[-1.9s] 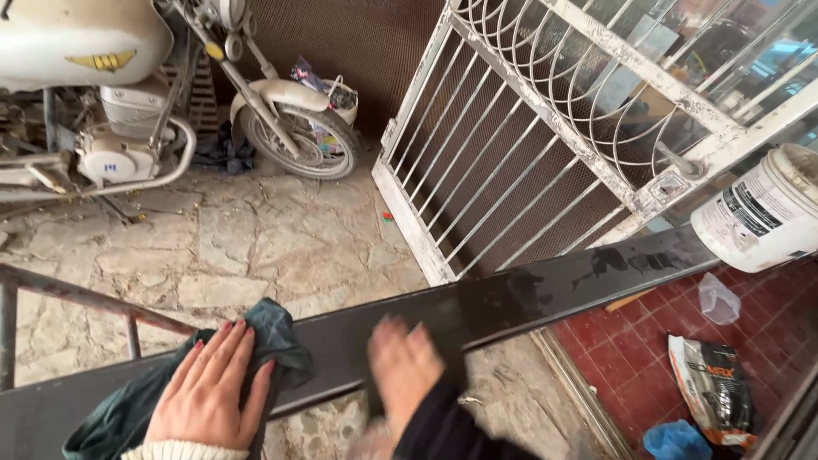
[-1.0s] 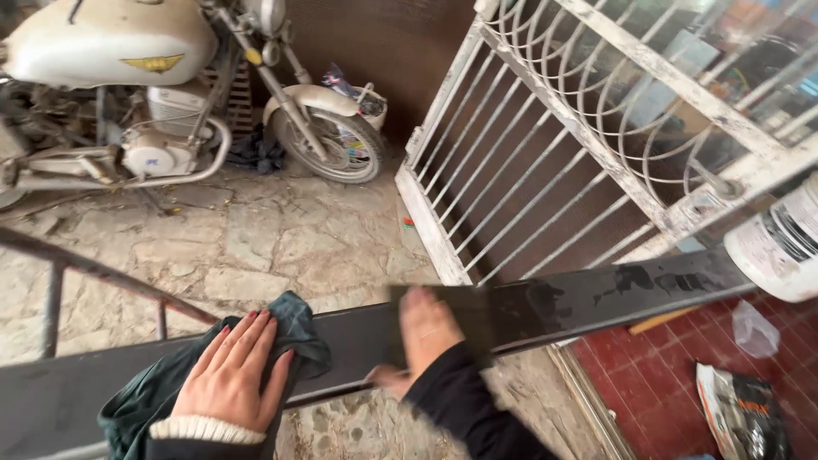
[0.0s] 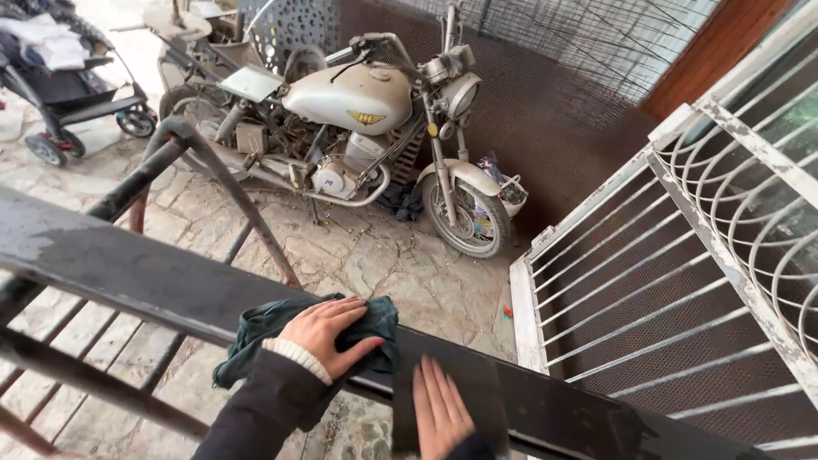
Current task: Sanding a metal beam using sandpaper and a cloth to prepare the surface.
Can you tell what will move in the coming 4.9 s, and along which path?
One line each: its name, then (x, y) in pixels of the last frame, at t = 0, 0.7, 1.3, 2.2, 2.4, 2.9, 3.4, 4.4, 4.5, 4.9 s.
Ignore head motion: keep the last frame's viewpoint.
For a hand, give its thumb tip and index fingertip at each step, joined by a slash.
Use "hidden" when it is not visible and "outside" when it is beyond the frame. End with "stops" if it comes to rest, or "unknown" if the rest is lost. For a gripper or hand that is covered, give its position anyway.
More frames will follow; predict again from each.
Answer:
dark green cloth: (307, 332) (325, 323) (326, 326) (330, 320) (331, 325) (327, 334) (314, 334) (317, 325) stops
dark sandpaper sheet: (447, 404) (598, 432) (482, 377) (486, 373) (509, 441) (523, 436) (522, 432) (522, 388) (481, 383) (500, 388)
left hand: (378, 341)/(366, 306) (368, 335)/(357, 302) (360, 333)/(356, 303) (360, 327)/(358, 301) (356, 315)/(354, 307) (353, 313)/(351, 304) (351, 312)/(348, 303) stops
right hand: (398, 433)/(426, 364) (506, 428)/(560, 382) (410, 398)/(469, 341) (423, 384)/(472, 336) (464, 446)/(480, 398) (465, 442)/(482, 390) outside/(483, 388) (446, 412)/(493, 352) (414, 422)/(461, 350) (429, 413)/(483, 350)

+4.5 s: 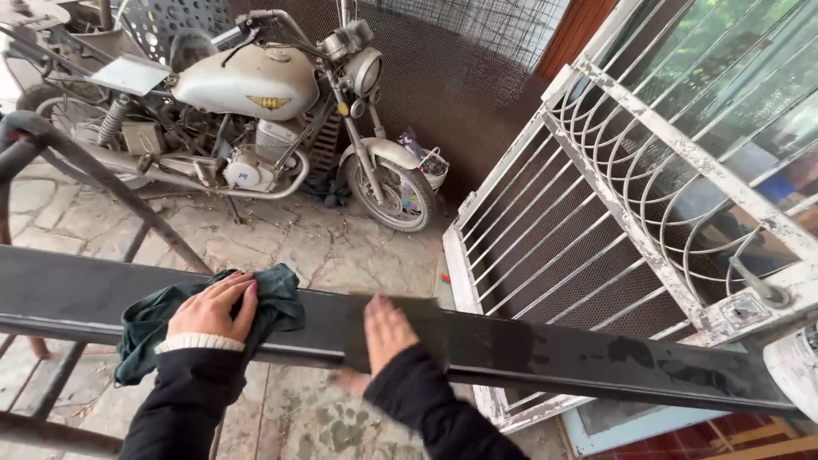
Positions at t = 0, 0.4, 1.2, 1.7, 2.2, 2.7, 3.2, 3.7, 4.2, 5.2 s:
dark green cloth: (220, 309) (223, 311) (221, 316) (235, 314) (476, 344) (354, 344) (153, 300) (152, 300) (147, 308) (146, 305)
dark sandpaper sheet: (396, 335) (415, 336) (436, 329) (535, 366) (571, 367) (569, 360) (565, 360) (566, 360) (440, 332) (387, 337)
left hand: (253, 293)/(252, 283) (252, 294)/(253, 287) (252, 322)/(247, 280) (258, 324)/(261, 280) (511, 364)/(503, 324) (356, 343)/(347, 337) (147, 285)/(117, 270) (146, 286)/(116, 270) (140, 289)/(111, 271) (143, 292)/(118, 269)
right hand: (337, 383)/(376, 309) (352, 373)/(397, 306) (368, 357)/(411, 299) (475, 380)/(509, 331) (514, 378)/(546, 332) (517, 371)/(548, 331) (512, 366)/(548, 328) (511, 365)/(548, 327) (382, 369)/(411, 305) (355, 347)/(360, 307)

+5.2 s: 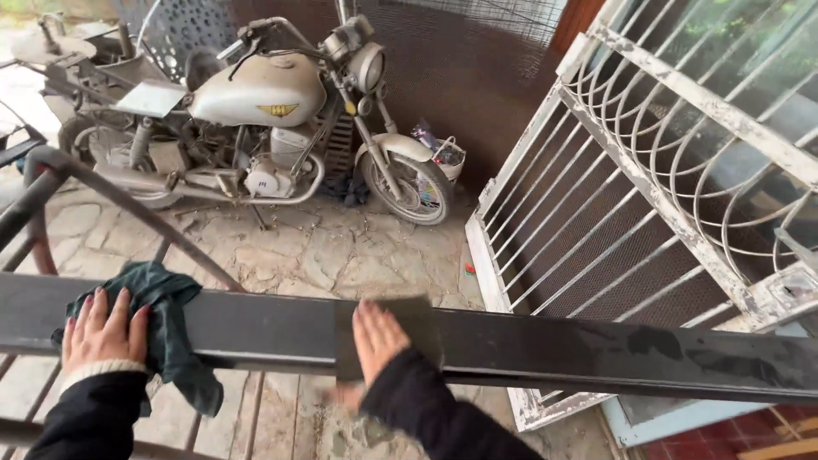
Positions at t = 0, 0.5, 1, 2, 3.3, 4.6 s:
dark sandpaper sheet: (387, 339) (437, 358) (488, 379) (427, 342) (437, 367) (488, 386)
left hand: (148, 311)/(124, 290) (143, 312)/(133, 288) (137, 303)/(126, 282) (140, 317)/(123, 295) (146, 316)/(124, 299) (154, 320)/(151, 303)
right hand: (355, 351)/(357, 311) (380, 428)/(405, 333) (423, 438)/(460, 347) (368, 400)/(399, 311) (386, 414)/(407, 340) (472, 383)/(458, 354)

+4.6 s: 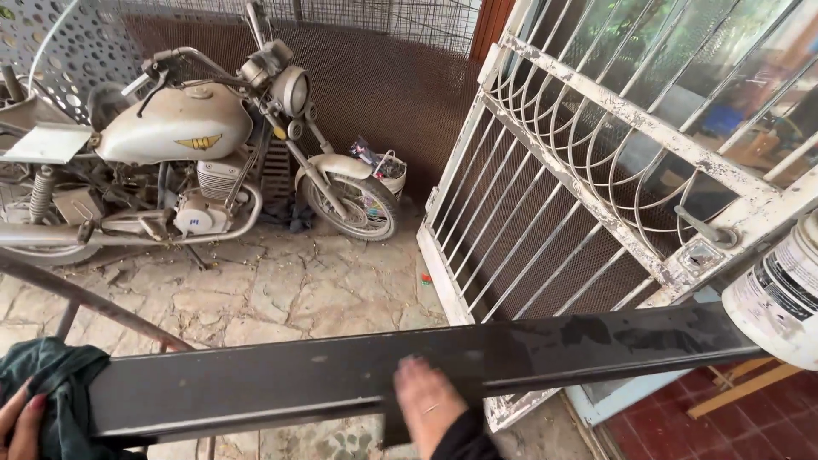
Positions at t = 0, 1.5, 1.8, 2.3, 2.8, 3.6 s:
dark green cloth: (58, 390) (268, 380) (267, 381) (270, 371) (266, 362) (507, 318)
dark sandpaper sheet: (432, 399) (404, 360) (431, 335) (409, 366) (440, 396) outside
left hand: (42, 395)/(37, 375) (285, 370)/(279, 346) (282, 373)/(278, 348) (276, 370)/(271, 346) (273, 369)/(267, 347) (518, 328)/(514, 313)
right hand: (415, 399)/(399, 371) (372, 433)/(369, 342) (378, 373)/(403, 307) (380, 381)/(381, 339) (421, 447)/(407, 376) outside

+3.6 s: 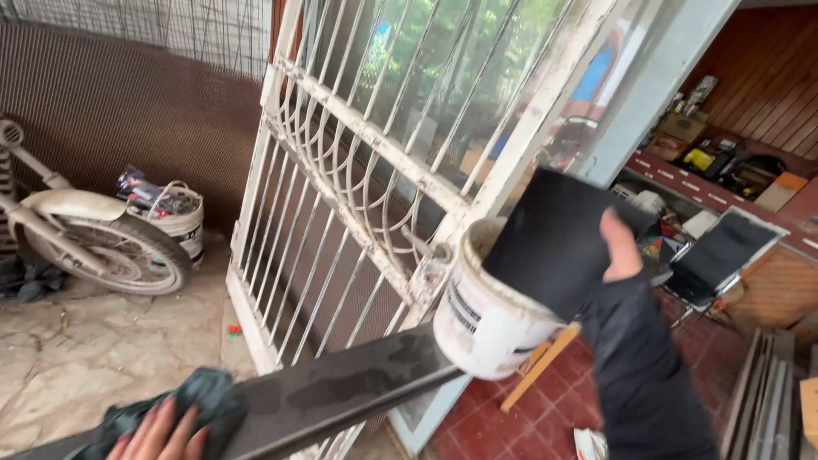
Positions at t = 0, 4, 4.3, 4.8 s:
dark green cloth: (179, 415) outside outside outside
dark sandpaper sheet: (557, 243) (348, 227) outside outside
left hand: (200, 425)/(192, 404) outside unknown
right hand: (598, 227)/(578, 216) (352, 227)/(322, 208) outside outside

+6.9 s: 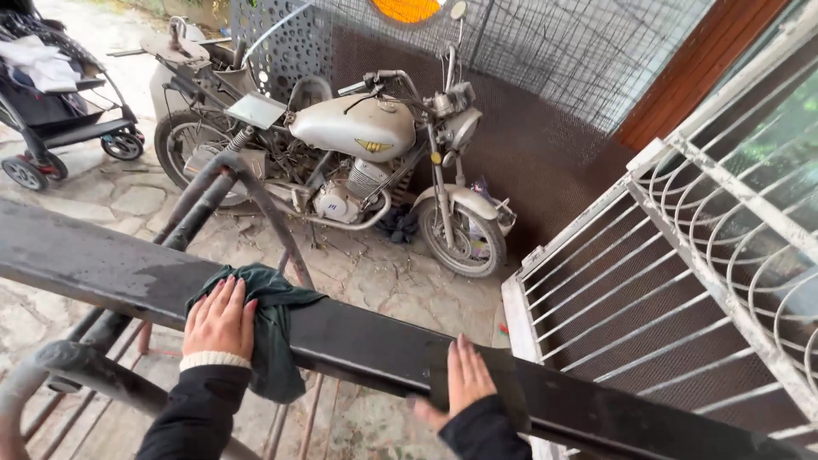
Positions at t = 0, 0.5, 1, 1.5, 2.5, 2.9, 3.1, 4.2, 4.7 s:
dark sandpaper sheet: (477, 381) (460, 350) (432, 346) (463, 386) (540, 380) (545, 386) (475, 375) (522, 388) (489, 385)
right hand: (415, 402)/(454, 341) (390, 363)/(435, 312) (368, 378)/(408, 309) (401, 452)/(435, 354) (476, 380)/(522, 336) (471, 380)/(519, 345) (406, 390)/(458, 334) (452, 400)/(506, 353) (431, 398)/(477, 343)

